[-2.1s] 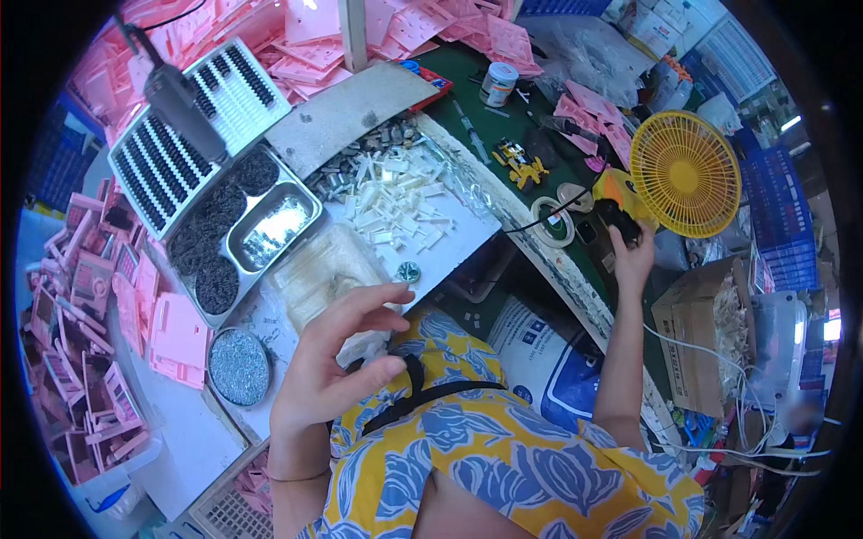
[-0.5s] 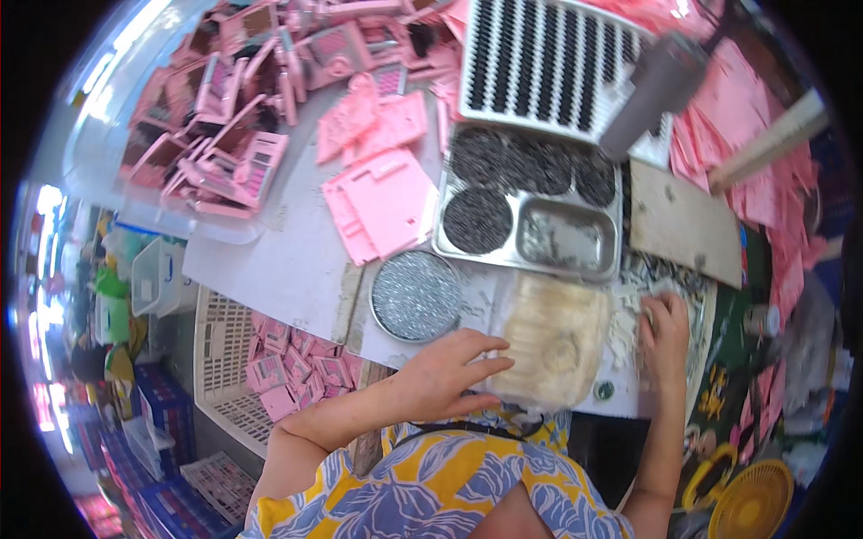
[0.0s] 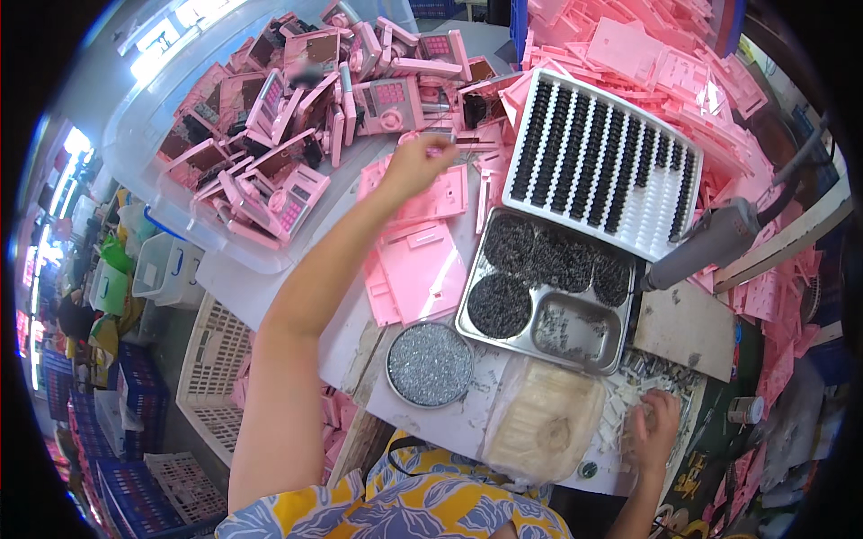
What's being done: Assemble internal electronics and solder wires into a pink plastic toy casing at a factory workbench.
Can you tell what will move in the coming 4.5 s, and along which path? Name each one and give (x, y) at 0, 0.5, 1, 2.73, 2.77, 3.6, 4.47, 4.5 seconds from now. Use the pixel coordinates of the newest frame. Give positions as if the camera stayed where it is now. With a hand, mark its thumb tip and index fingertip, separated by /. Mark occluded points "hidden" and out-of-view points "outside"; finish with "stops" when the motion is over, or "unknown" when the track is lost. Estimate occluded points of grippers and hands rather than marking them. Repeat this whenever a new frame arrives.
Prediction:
pink toy casing with circuit board: (488, 101) (479, 76) (475, 381) (544, 421) stops
left hand: (455, 153)/(450, 145) (461, 82)/(441, 92) (435, 286)/(460, 256) (517, 488)/(539, 480) (516, 489)/(537, 482) (462, 472)/(469, 464) (468, 480)/(471, 471) (463, 481)/(467, 471)
right hand: (640, 412)/(647, 402) (632, 435)/(637, 430) (671, 373)/(635, 353) (544, 486)/(551, 472) (539, 484)/(547, 468) (494, 458)/(505, 457) stops

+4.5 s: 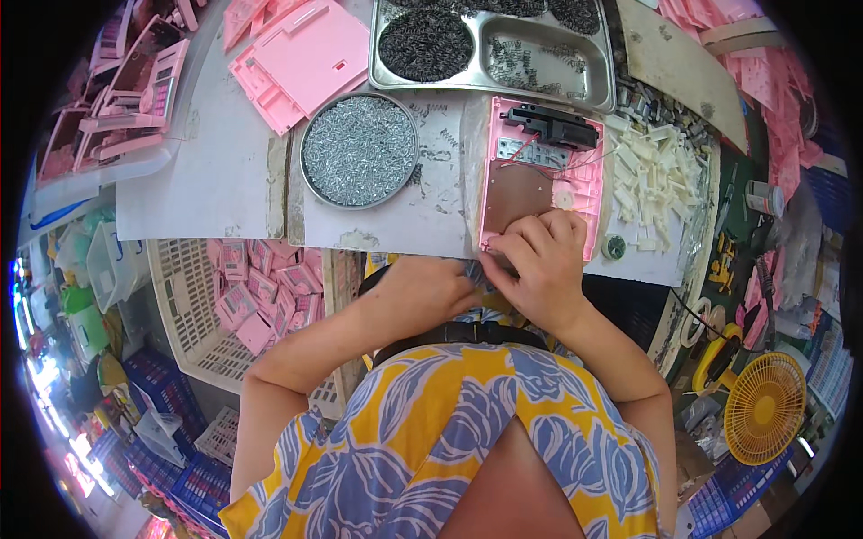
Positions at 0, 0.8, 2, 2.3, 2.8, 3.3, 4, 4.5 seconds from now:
white plastic latch piece: hidden hidden hidden hidden (682, 174) (643, 216) (589, 264) (661, 230)
left hand: (463, 297)/(464, 282) (480, 263)/(487, 249) (473, 261)/(491, 243) (471, 261)/(487, 244) (569, 86)/(557, 76) (588, 163)/(593, 155) (570, 253)/(567, 262) (574, 219)/(572, 210)
right hand: (491, 254)/(500, 245) outside (555, 245)/(567, 239) (620, 208)/(629, 194) (669, 174)/(672, 165) (637, 232)/(651, 201) (595, 275)/(604, 250) (661, 246)/(664, 220)

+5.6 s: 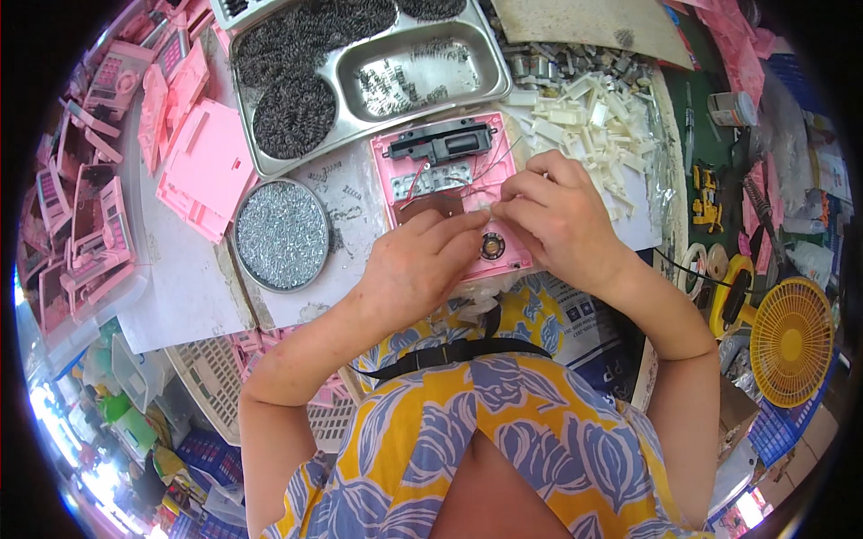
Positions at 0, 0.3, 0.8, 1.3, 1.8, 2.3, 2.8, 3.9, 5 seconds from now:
white plastic latch piece: (483, 213) (503, 210) hidden hidden hidden (501, 211) stops
small metal motor with blue cap: hidden hidden (580, 101) (566, 182) (666, 150) (641, 184) (581, 234) (526, 258) (516, 276)
left hand: (464, 259)/(473, 241) (467, 250)/(475, 237) (507, 197)/(499, 171) (556, 205)/(545, 215) (631, 133)/(623, 126) outside (535, 141)/(536, 128) (502, 287)/(503, 238) (491, 292)/(490, 272)
right hand: (511, 224)/(506, 210) (577, 97)/(578, 81) (576, 121)/(587, 96) (563, 210)/(576, 158) (665, 170)/(672, 166) (666, 211)/(655, 203) (587, 253)/(581, 218) (531, 288)/(523, 231) (519, 289)/(526, 269)

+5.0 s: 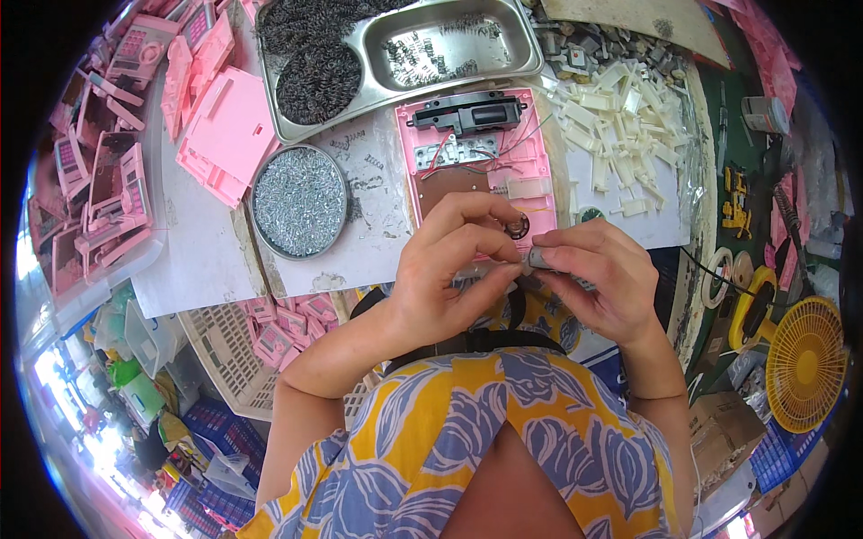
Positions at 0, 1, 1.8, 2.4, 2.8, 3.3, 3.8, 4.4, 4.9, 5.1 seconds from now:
small metal motor with blue cap: (538, 257) (601, 216) (632, 214) (628, 206) (637, 200) (655, 221) (660, 225) stops
small white plastic cam: (523, 264) (584, 218) (613, 214) (613, 203) (623, 199) (643, 217) (647, 221) stops
gray electric screwdriver: hidden hidden hidden hidden hidden outside outside (398, 3) outside outside
left hand: (511, 273)/(511, 251) (493, 166)/(497, 149) (495, 161)/(492, 142) (483, 151)/(478, 145) outside (566, 48)/(542, 44) (537, 79)/(525, 77) (536, 104)/(523, 110) (614, 134)/(557, 66) (535, 128)/(517, 52)
right hand: (540, 272)/(549, 250) (589, 233)/(607, 202) (619, 231)/(638, 193) (613, 224)/(633, 184) (622, 219)/(643, 179) (643, 237)/(666, 202) (644, 237)/(670, 204) stops

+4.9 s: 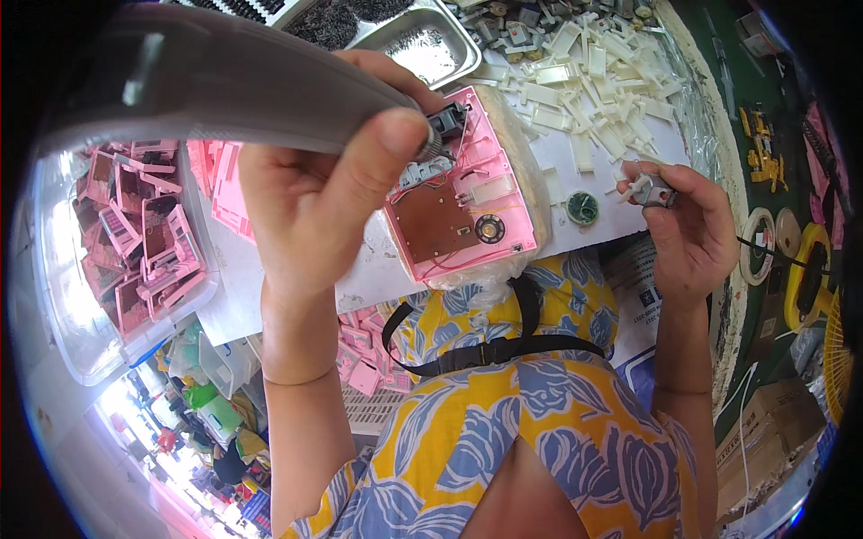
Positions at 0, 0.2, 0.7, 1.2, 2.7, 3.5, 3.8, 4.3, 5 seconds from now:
small metal motor with blue cap: (653, 191) (657, 193) (660, 197) (636, 186) (489, 148) (474, 156) (466, 154) stops
gray electric screwdriver: (222, 84) (407, 4) stops
left hand: (416, 134)/(404, 75) (419, 141)/(388, 73) (456, 176)/(450, 162) (456, 187)/(443, 177) (442, 219)/(442, 207) (455, 187)/(444, 154) (448, 201)/(441, 187) (463, 196)/(466, 155) (444, 184)/(444, 178)
right hand: (640, 211)/(662, 163) (644, 213)/(665, 166) (648, 217)/(669, 168) (628, 207)/(643, 159) (505, 161)/(494, 134) (481, 166)/(472, 154) (489, 167)/(479, 156) (497, 189)/(484, 171) (820, 176)/(818, 173)

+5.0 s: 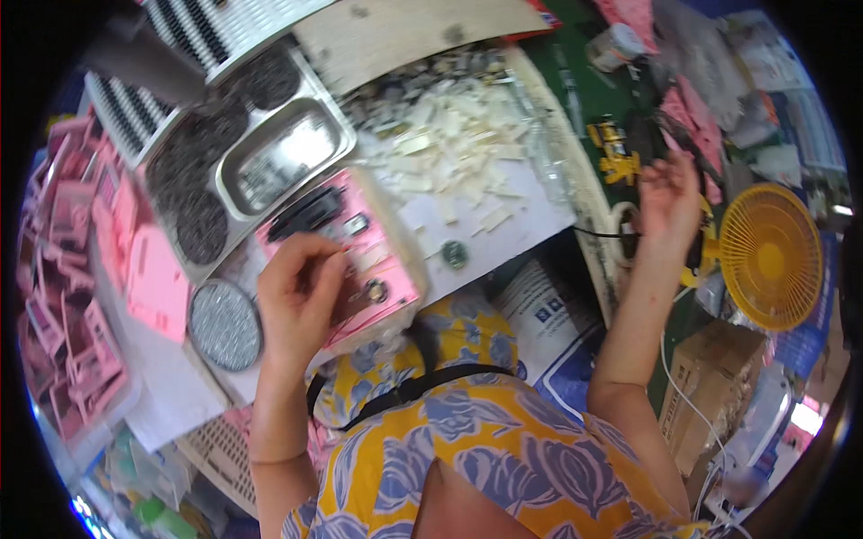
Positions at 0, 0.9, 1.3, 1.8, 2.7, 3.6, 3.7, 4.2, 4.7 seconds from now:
black soldering iron: (649, 139) (517, 234) (489, 236) (472, 254) (504, 225) (480, 234) (478, 234) stops
left hand: (339, 255)/(337, 249) (361, 236)/(355, 228) (363, 237)/(358, 228) (362, 235)/(356, 227) (361, 235)/(355, 227) (360, 229)/(352, 224) stops
right hand: (681, 157)/(680, 155) (529, 240)/(532, 223) (496, 247)/(491, 228) (475, 270)/(468, 251) (511, 251)/(513, 222) (489, 255)/(482, 231) (483, 254)/(477, 230) (471, 255)/(464, 231) (475, 251)/(471, 226)

